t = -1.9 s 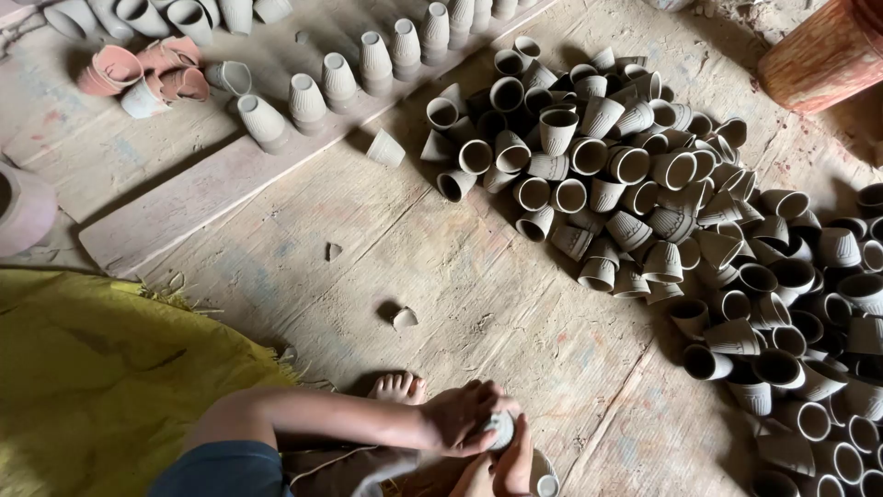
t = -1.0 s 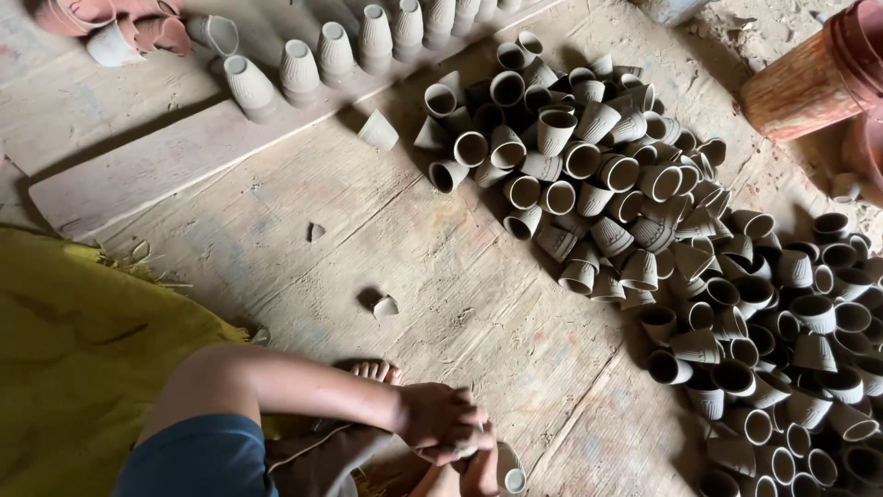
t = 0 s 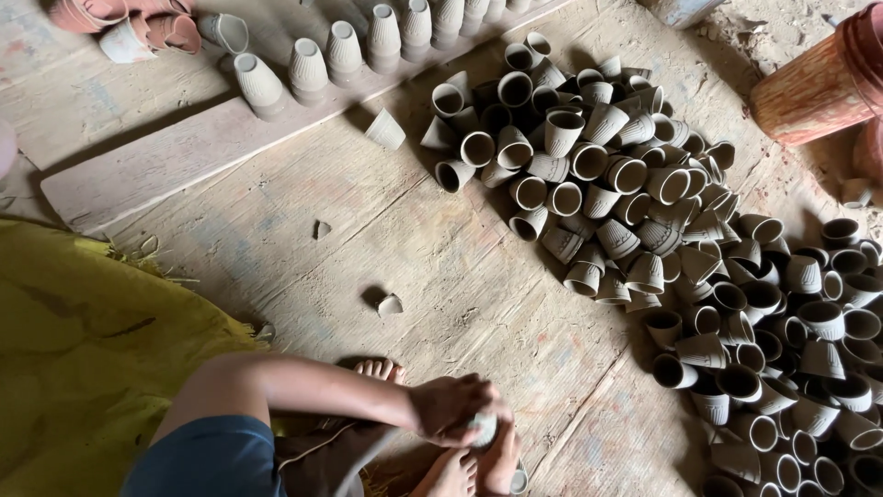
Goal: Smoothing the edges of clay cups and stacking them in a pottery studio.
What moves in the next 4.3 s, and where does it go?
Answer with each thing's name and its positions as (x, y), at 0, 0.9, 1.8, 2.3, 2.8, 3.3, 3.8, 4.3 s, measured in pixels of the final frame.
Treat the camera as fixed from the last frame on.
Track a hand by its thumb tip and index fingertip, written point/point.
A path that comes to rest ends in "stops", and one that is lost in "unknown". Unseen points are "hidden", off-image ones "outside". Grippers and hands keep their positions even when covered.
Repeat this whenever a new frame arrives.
grey sandpaper piece: (481, 421) (473, 426) (458, 425) (471, 418) (448, 427) (456, 404) (462, 436) (446, 424)
grey clay cup: (484, 431) (476, 436) (473, 436) (477, 432) (465, 439) (469, 419) (467, 445) (467, 432)
left hand: (488, 392)/(490, 418) (477, 434)/(501, 409) (470, 391)/(466, 409) (477, 416)/(495, 400) (459, 396)/(461, 409) (464, 382)/(470, 379) (463, 444)/(485, 426) (458, 389)/(461, 428)
right hand: (512, 421)/(488, 412) (494, 417)/(467, 422) (486, 421)/(480, 422) (508, 429)/(490, 423) (629, 440)/(570, 340) (479, 401)/(506, 362) (488, 419)/(462, 420) (467, 421)/(477, 414)

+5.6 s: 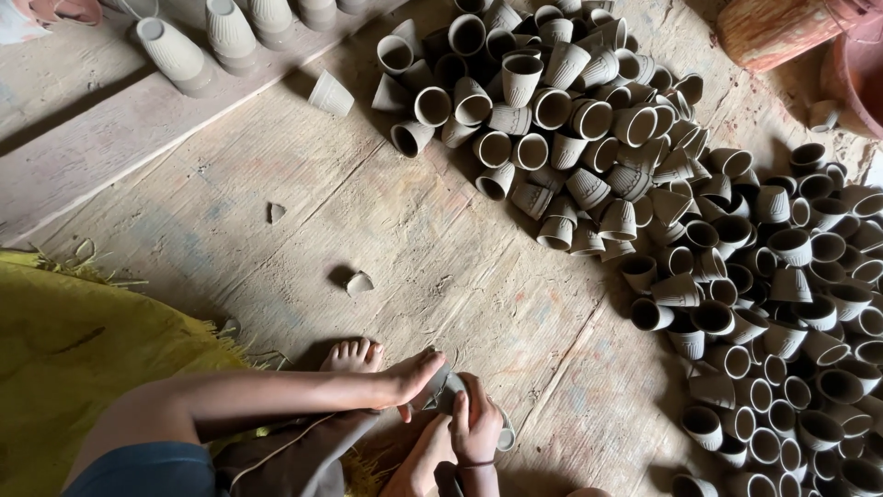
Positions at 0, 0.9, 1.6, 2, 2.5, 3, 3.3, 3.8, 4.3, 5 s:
grey sandpaper piece: (433, 385) (432, 415) (427, 392) (430, 395) (434, 396) (430, 389) (425, 383) (448, 390) (438, 385) (435, 389)
grey clay cup: (453, 395) (441, 418) (444, 403) (442, 403) (442, 405) (446, 401) (442, 397) (453, 401) stops
left hand: (441, 354)/(443, 360) (438, 431)/(461, 398) (436, 375)/(432, 371) (436, 387)/(442, 368) (442, 390)/(447, 367) (438, 360)/(443, 373) (433, 358)/(436, 380) (454, 389)/(457, 379) (440, 355)/(437, 376) (437, 358)/(433, 374)
right hand: (458, 388)/(460, 376) (461, 383)/(433, 376) (460, 385)/(450, 399) (458, 396)/(463, 381) (465, 384)/(444, 397) (467, 383)/(452, 401) (456, 385)/(454, 384) (481, 390)/(461, 380) (471, 390)/(465, 377) (474, 382)/(458, 384)

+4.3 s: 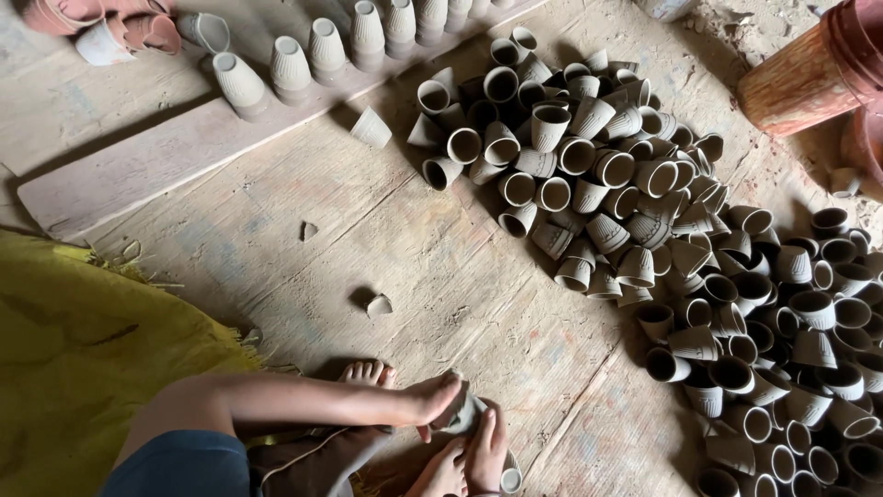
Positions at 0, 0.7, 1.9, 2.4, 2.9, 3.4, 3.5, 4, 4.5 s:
grey sandpaper piece: (454, 407) (451, 412) (427, 387) (433, 394) (431, 381) (453, 200) (450, 202) (430, 399) (439, 375)
grey clay cup: (470, 417) (470, 421) (534, 489) (523, 480) (514, 470) (510, 479) stops
grey clay cup: (464, 145) (464, 145) (464, 145) (464, 145) (464, 145) (465, 160) (462, 164) (495, 386) (473, 397)
left hand: (458, 377)/(453, 399) (455, 380)/(449, 396) (440, 372)/(435, 377) (445, 379)/(429, 393) (445, 363)/(443, 375) (448, 179)/(453, 190) (444, 182)/(453, 194) (454, 385)/(469, 413) (446, 352)/(472, 363)
right hand: (487, 415)/(481, 402) (489, 409)/(473, 410) (531, 481)/(561, 481) (509, 476)/(542, 478) (496, 464)/(528, 467) (502, 478)/(533, 464) (499, 471)/(533, 447) (503, 425)/(462, 403) (452, 434)/(459, 405)

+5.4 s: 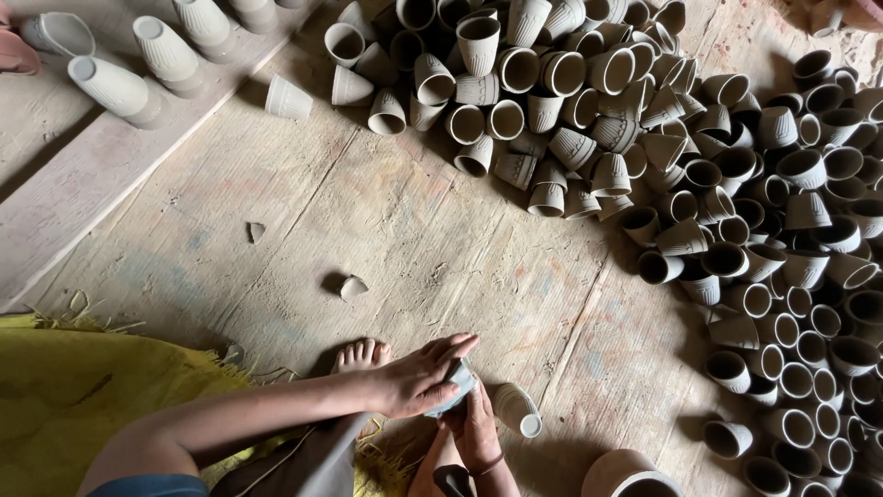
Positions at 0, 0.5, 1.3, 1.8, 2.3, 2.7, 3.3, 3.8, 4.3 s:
grey sandpaper piece: (453, 385) (457, 386) (304, 353) (446, 340) (464, 405) (403, 401) (418, 420) (414, 393) (454, 412)
grey clay cup: (461, 396) (465, 395) (461, 378) (458, 358) (476, 411) (480, 414) (463, 435) (497, 426) (480, 425)
left hand: (461, 387)/(472, 332) (462, 395)/(476, 360) (337, 296)/(419, 269) (447, 319)/(461, 321) (461, 437)/(481, 414) (414, 368)/(424, 395) (406, 434)/(431, 414) (427, 361)/(439, 349) (439, 438)/(467, 414)
right hand: (477, 382)/(458, 369) (486, 373)/(466, 382) (453, 376)/(466, 348) (481, 361)/(442, 360) (473, 384)/(452, 376) (438, 404)/(450, 391) (406, 381)/(384, 390) (437, 400)/(442, 389) (453, 394)/(436, 380)

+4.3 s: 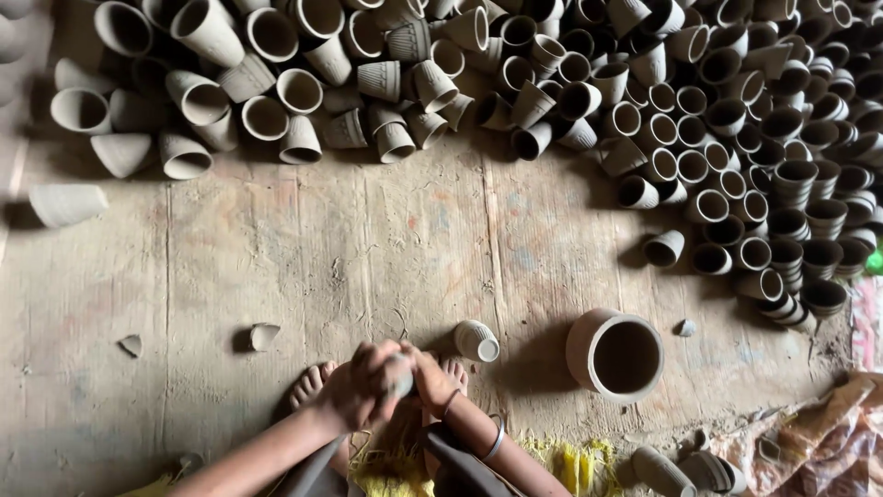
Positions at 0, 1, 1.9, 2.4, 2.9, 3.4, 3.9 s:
grey sandpaper piece: (399, 376) (394, 356) (396, 379) (400, 353) (401, 366) (389, 357) (400, 359)
grey clay cup: (404, 380) (410, 356) (412, 351) (413, 349) (419, 358) (411, 346) (422, 352)
left hand: (397, 405)/(413, 368) (381, 340)/(393, 321) (401, 393)/(402, 371) (385, 326)/(405, 330) (404, 376)/(409, 343) (377, 328)/(388, 328) (410, 368)/(412, 332)
right hand: (413, 352)/(396, 349) (408, 332)/(411, 333) (414, 345)/(391, 347) (400, 345)/(401, 333) (431, 321)/(405, 338) (407, 337)/(410, 331) (434, 317)/(414, 328)

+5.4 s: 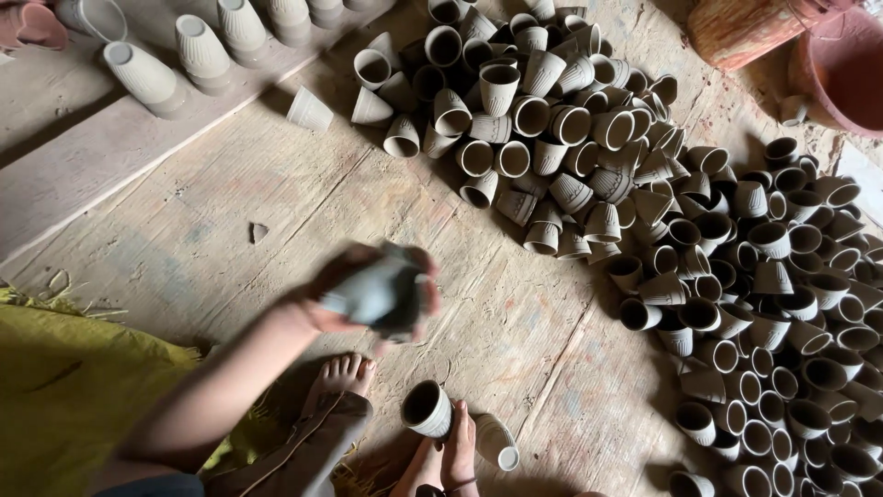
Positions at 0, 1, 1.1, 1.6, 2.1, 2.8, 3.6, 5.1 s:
grey sandpaper piece: (378, 293) (435, 432) (437, 420) (424, 390) (446, 418) (447, 413) (381, 360) (418, 369)
grey clay cup: (504, 451) (504, 451) (504, 451) (504, 451) (504, 451) (504, 451) (504, 451) outside
grey clay cup: (426, 410) (440, 436) (444, 423) (444, 394) (451, 422) (443, 423) (514, 465) outside
short stack of grey clay cups: (491, 435) (491, 435) (491, 435) (491, 435) (491, 435) (491, 435) (491, 435) outside
left hand: (368, 244)/(420, 278) (434, 447)/(458, 424) (436, 431)/(458, 408) (447, 368)/(458, 360) (449, 425)/(469, 412) (445, 401)/(462, 380) (385, 338)/(393, 339) (462, 376)/(434, 387)
right hand: (465, 404)/(440, 404) (435, 418)/(422, 408) (466, 395)/(441, 390) (442, 385)/(453, 374) (466, 397)/(448, 382) (437, 417)/(436, 395) (502, 456)/(528, 465) outside

